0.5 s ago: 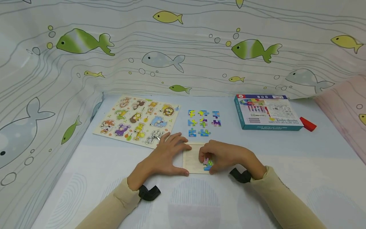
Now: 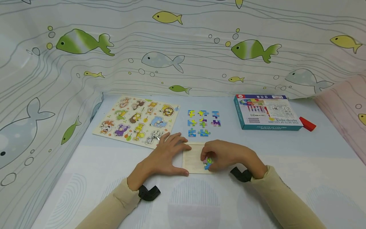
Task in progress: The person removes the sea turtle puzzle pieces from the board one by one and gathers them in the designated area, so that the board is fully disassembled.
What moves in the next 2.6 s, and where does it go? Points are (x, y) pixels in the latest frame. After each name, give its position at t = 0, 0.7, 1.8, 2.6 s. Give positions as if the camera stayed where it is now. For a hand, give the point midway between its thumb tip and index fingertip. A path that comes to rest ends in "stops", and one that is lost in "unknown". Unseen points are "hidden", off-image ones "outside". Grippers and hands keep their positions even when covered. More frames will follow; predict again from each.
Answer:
blue and green jigsaw puzzle piece: (209, 164) (209, 162) (219, 135) hidden
right hand: (203, 167) (204, 166) (214, 139) unknown

